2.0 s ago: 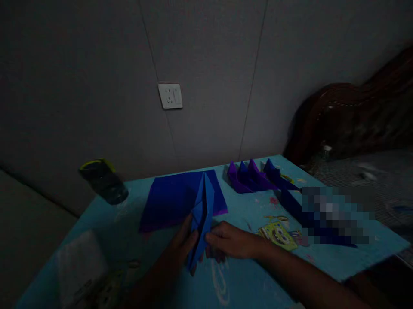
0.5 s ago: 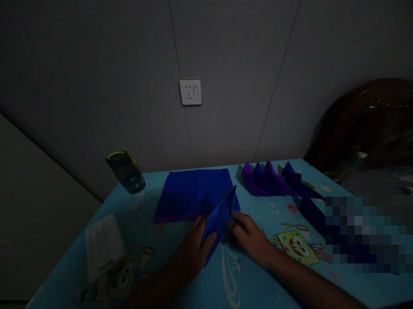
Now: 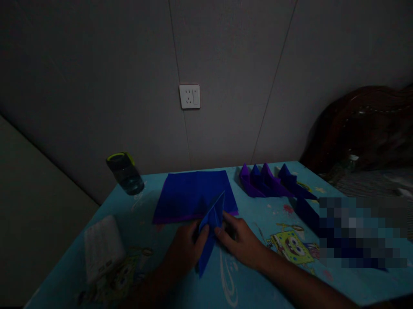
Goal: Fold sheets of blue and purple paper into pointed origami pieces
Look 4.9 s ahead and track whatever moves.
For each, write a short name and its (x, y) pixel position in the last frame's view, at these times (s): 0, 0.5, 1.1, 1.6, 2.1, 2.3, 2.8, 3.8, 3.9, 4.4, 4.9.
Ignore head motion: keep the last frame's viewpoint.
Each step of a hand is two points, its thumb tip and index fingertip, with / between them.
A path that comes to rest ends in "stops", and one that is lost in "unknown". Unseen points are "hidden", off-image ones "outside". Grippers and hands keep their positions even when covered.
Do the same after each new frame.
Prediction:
blue origami boat: (210, 230) (207, 230) (207, 207) (295, 231) (319, 239) (318, 237) (308, 232) stops
blue paper sheet: (194, 193) (194, 193) (194, 193) (194, 193) (194, 193) (194, 193) (194, 193) (195, 195) (198, 195) (201, 188) (210, 182)
right hand: (215, 230)/(214, 229) (215, 237)/(212, 212) (218, 242)/(215, 232) (315, 269)/(305, 258) (344, 275)/(336, 268) (342, 272)/(335, 262) (283, 286)/(268, 273) (231, 203)/(228, 191) (232, 202)/(229, 189) (244, 189)/(243, 185) (234, 193)/(236, 191)

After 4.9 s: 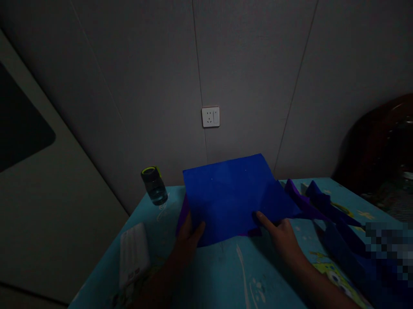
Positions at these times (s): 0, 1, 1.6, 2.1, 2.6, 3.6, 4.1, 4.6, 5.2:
blue paper sheet: (232, 198) (237, 224) (235, 248) (233, 243) (236, 231) (227, 232) (219, 223) (217, 211) (223, 220)
left hand: (203, 220)/(199, 204) (184, 215)/(206, 205) (207, 223)/(208, 214) (201, 234)/(211, 235) (209, 223)/(211, 216) (213, 231)/(223, 229) (214, 228)/(215, 217) (216, 231)/(221, 220) (209, 220)/(209, 211)
right hand: (257, 211)/(258, 209) (265, 211)/(263, 209) (257, 218)/(256, 213) (254, 217)/(251, 208) (257, 213)/(259, 209) (247, 254)/(235, 248) (238, 267)/(226, 249) (243, 242)/(238, 243) (248, 229)/(249, 249)

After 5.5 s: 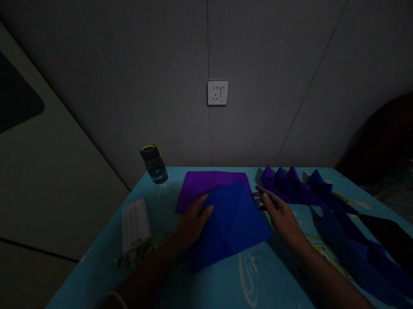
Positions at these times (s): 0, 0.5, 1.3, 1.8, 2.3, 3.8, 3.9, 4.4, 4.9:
blue paper sheet: (229, 223) (221, 233) (229, 220) (229, 218) (229, 219) (229, 201) (230, 201) (232, 194) (234, 193)
left hand: (213, 205)/(214, 194) (216, 211)/(218, 199) (217, 222)/(226, 213) (225, 241)/(227, 220) (215, 218)/(222, 212) (202, 195)/(199, 192) (203, 196)/(201, 194) (205, 199)/(206, 194) (203, 204)/(206, 197)
right hand: (261, 194)/(254, 190) (243, 221)/(231, 209) (239, 221)/(234, 211) (237, 239)/(233, 222) (242, 217)/(238, 210) (256, 201)/(255, 190) (257, 200)/(257, 190) (261, 195)/(262, 191) (258, 198)/(253, 187)

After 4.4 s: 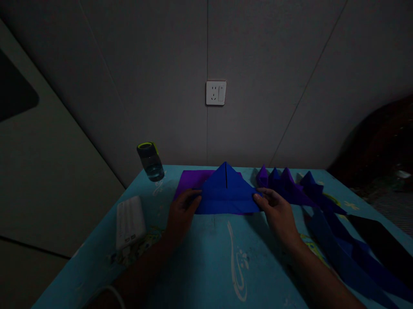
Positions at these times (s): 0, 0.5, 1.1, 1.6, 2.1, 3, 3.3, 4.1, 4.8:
blue paper sheet: (226, 192) (228, 192) (226, 193) (227, 195) (228, 199) (219, 189) (224, 201) (223, 202) (233, 216)
left hand: (200, 197)/(201, 193) (198, 202)/(200, 194) (201, 198)/(198, 186) (202, 198)/(197, 186) (206, 206)/(206, 205) (197, 196)/(197, 203) (200, 197)/(198, 195) (197, 194)/(193, 186) (203, 205)/(204, 200)
right hand: (254, 194)/(256, 191) (251, 197)/(247, 187) (252, 197)/(249, 195) (254, 196)/(255, 196) (258, 193)/(259, 192) (260, 194)/(251, 192) (264, 189)/(259, 209) (262, 196)/(251, 198) (257, 199)/(259, 198)

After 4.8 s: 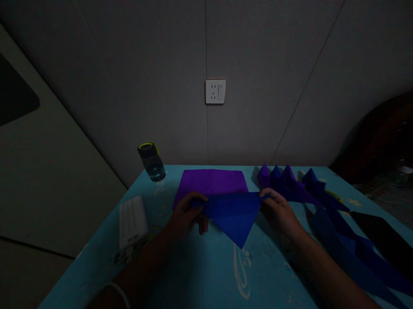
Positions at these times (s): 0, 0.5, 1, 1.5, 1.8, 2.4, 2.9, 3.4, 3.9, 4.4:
blue paper sheet: (235, 215) (237, 212) (237, 211) (234, 215) (232, 212) (227, 192) (228, 194) (229, 209) (226, 205) (226, 202)
left hand: (204, 204)/(205, 199) (200, 203)/(204, 200) (201, 203)/(205, 202) (193, 201)/(200, 200) (200, 199)/(203, 196) (197, 194)/(201, 195) (202, 196)/(206, 194) (204, 200)/(202, 193) (200, 198)/(200, 194) (197, 198)/(200, 192)
right hand: (258, 197)/(261, 196) (266, 193)/(260, 190) (262, 193)/(260, 188) (261, 199)/(258, 196) (265, 200)/(258, 194) (259, 192)/(252, 189) (260, 193)/(254, 188) (259, 196)/(257, 194) (259, 195)/(252, 188) (258, 196)/(252, 187)

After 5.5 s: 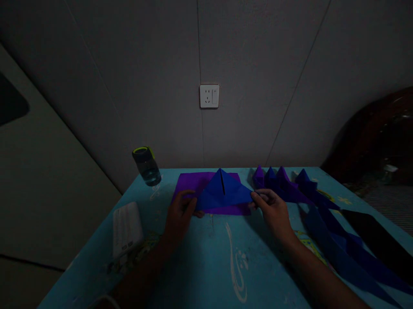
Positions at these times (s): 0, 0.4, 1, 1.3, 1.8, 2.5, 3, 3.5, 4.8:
left hand: (199, 198)/(194, 193) (196, 197)/(194, 195) (192, 196)/(192, 192) (196, 200)/(195, 191) (195, 201)/(200, 196) (215, 213)/(216, 204) (218, 217)/(222, 212) (216, 219)/(219, 206) (212, 206)/(214, 224)
right hand: (252, 193)/(254, 194) (252, 193)/(253, 192) (247, 203)/(242, 196) (249, 199)/(246, 194) (250, 198)/(246, 196) (227, 222)/(221, 212) (224, 226)/(214, 215) (220, 227)/(222, 202) unknown

